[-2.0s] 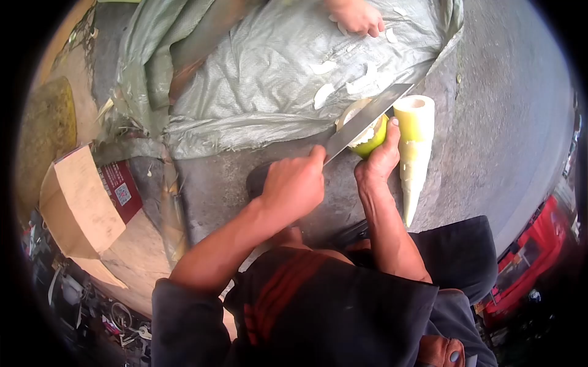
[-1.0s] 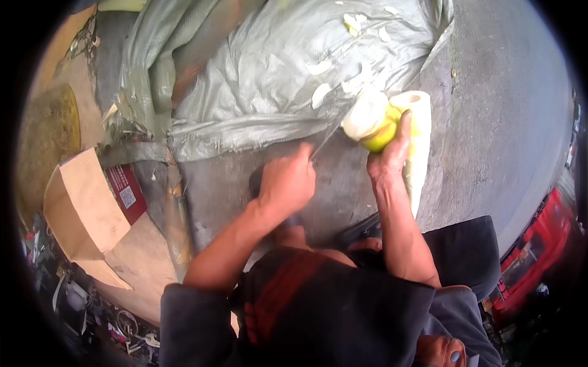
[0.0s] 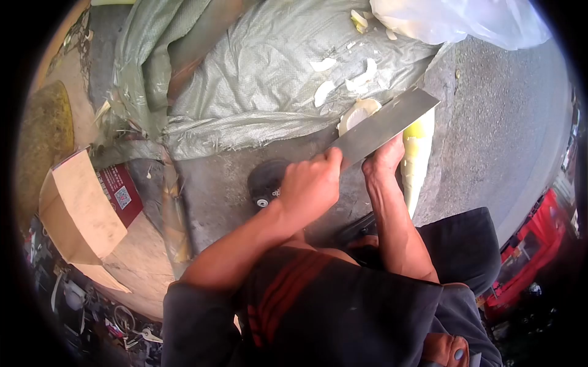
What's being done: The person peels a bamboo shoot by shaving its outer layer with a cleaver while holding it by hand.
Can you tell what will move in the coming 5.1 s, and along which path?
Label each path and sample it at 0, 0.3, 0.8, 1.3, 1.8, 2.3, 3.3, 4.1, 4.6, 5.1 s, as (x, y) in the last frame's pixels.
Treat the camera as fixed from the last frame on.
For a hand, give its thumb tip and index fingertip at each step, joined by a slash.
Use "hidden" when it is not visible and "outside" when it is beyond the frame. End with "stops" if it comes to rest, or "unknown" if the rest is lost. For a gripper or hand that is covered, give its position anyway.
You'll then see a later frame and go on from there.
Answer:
steel cleaver: (379, 128) (383, 99) (356, 139) (389, 107) (373, 116) (394, 87) (328, 101) (317, 117) (345, 76) (322, 111)
short green bamboo shoot stub: (363, 122) (370, 131) (366, 130) (367, 132) (368, 133) (375, 128) (403, 128) (355, 95) (69, 236) hidden
left hand: (331, 173)/(331, 162) (343, 142)/(345, 133) (304, 188)/(304, 178) (340, 153)/(340, 139) (325, 162)/(323, 151) (352, 122)/(349, 115) (297, 137)/(293, 119) (292, 125)/(293, 116) (296, 114)/(298, 105) (293, 128)/(296, 117)
right hand: (399, 117)/(383, 112) (397, 117)/(383, 113) (398, 121)/(381, 116) (397, 120)/(379, 115) (398, 116)/(382, 113) (397, 117)/(380, 113) (428, 117)/(406, 94) (403, 77)/(355, 59) (35, 220)/(62, 201) unknown

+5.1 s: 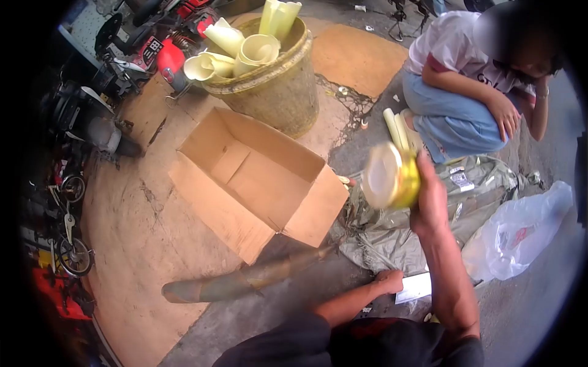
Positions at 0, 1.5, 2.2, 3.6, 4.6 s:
steel cleaver: (413, 287) (430, 277) (429, 286) (420, 305) (421, 306)
long tapered peeled bamboo shoot: hidden (431, 334) (433, 321) (424, 317) (424, 314)
left hand: (396, 285)/(398, 282) (409, 280)/(410, 274) (407, 289)/(408, 285) (386, 304)/(395, 300) (387, 306)/(397, 301)
right hand: (423, 152)/(401, 153) (433, 330)/(454, 319) (429, 328)/(454, 313) (429, 309)/(442, 299) (426, 311)/(443, 297)

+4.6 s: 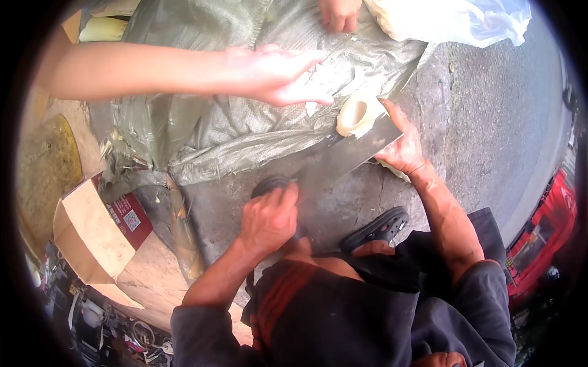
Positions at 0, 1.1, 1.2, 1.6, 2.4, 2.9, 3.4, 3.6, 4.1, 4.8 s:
steel cleaver: (347, 154) (377, 96) (378, 96) (370, 93) (359, 124) (369, 103) (374, 97) (375, 96) (378, 94) (368, 94)
left hand: (289, 203)/(295, 185) (336, 145)/(335, 135) (336, 143)/(335, 133) (328, 135)/(327, 125) (314, 175)/(314, 167) (327, 153)/(326, 143) (333, 140)/(332, 129) (334, 138)/(333, 127) (336, 132)/(334, 122) (324, 130)/(326, 122)
right hand: (368, 145)/(381, 101) (359, 150)/(381, 103) (359, 149)/(382, 102) (357, 150)/(380, 106) (358, 151)/(380, 106) (355, 151)/(382, 105) (355, 151)/(382, 108) (354, 152)/(381, 110) (352, 155)/(381, 112) (364, 144)/(401, 103)

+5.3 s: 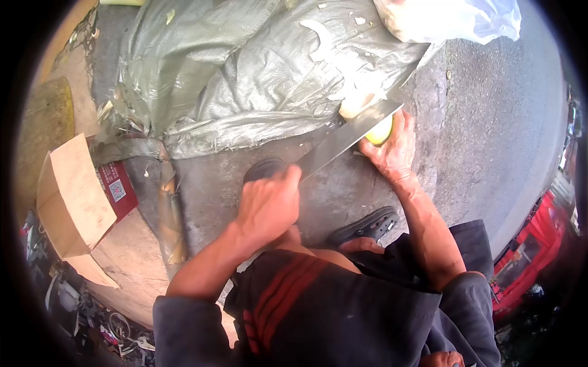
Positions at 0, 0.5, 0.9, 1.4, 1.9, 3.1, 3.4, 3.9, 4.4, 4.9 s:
steel cleaver: (346, 138) (337, 132) (334, 142) (352, 121) (369, 96) (350, 132) (355, 125) (373, 98) (381, 81) (370, 75)
left hand: (290, 187)/(291, 178) (290, 181)/(287, 175) (287, 192)/(284, 185) (306, 170)/(305, 161) (323, 138)/(323, 133) (299, 183)/(298, 175) (307, 175)/(305, 168) (331, 140)/(329, 133) (339, 118)/(339, 109) (334, 105)/(334, 99)

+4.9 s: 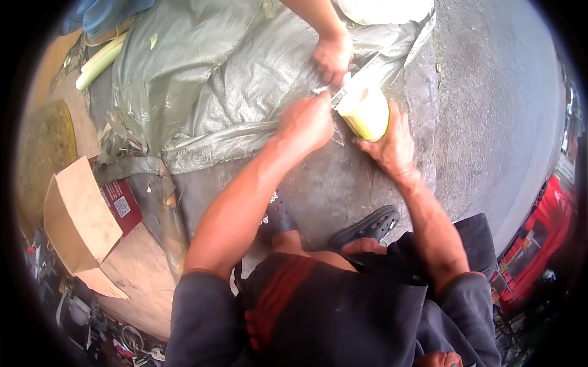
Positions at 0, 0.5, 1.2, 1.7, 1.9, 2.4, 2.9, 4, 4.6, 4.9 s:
steel cleaver: (354, 77) (336, 113) (342, 133) (352, 114) (339, 117) (347, 91) (357, 79) (340, 118) (354, 85) (363, 68)
left hand: (321, 110)/(321, 105) (290, 167)/(288, 158) (296, 184)/(296, 178) (300, 163)/(298, 154) (286, 171)/(283, 161) (304, 138)/(300, 131) (316, 123)/(314, 114) (291, 169)/(288, 162) (312, 130)/(311, 121) (326, 107)/(325, 101)
right hand: (357, 144)/(392, 100) (365, 139)/(388, 97) (356, 139)/(378, 98) (351, 142)/(376, 97) (344, 139)/(370, 93) (346, 136)/(371, 92) (349, 134)/(372, 89) (354, 128)/(384, 88) (355, 126)/(383, 88) (359, 125)/(385, 85)

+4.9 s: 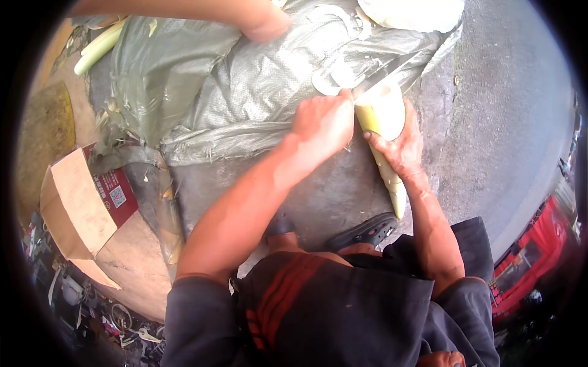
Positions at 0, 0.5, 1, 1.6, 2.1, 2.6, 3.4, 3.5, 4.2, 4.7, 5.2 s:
steel cleaver: (381, 75) (350, 125) (342, 125) (355, 120) (371, 100) (365, 73) (352, 127) (355, 115) (359, 75) (338, 143) (358, 117)
left hand: (337, 113)/(336, 105) (294, 174)/(294, 167) (289, 174)/(288, 168) (301, 171)/(301, 161) (319, 145)/(321, 138) (325, 109)/(323, 102) (298, 177)/(296, 169) (306, 167)/(304, 159) (320, 117)/(318, 111) (289, 193)/(286, 188) (305, 171)/(306, 163)
right hand: (369, 134)/(401, 95) (366, 146)/(391, 103) (365, 140)/(393, 100) (367, 139)/(395, 98) (368, 138)/(395, 98) (364, 139)/(404, 103) (363, 139)/(398, 99) (364, 139)/(399, 100) (368, 139)/(406, 100) (363, 141)/(400, 98) (363, 139)/(398, 98)

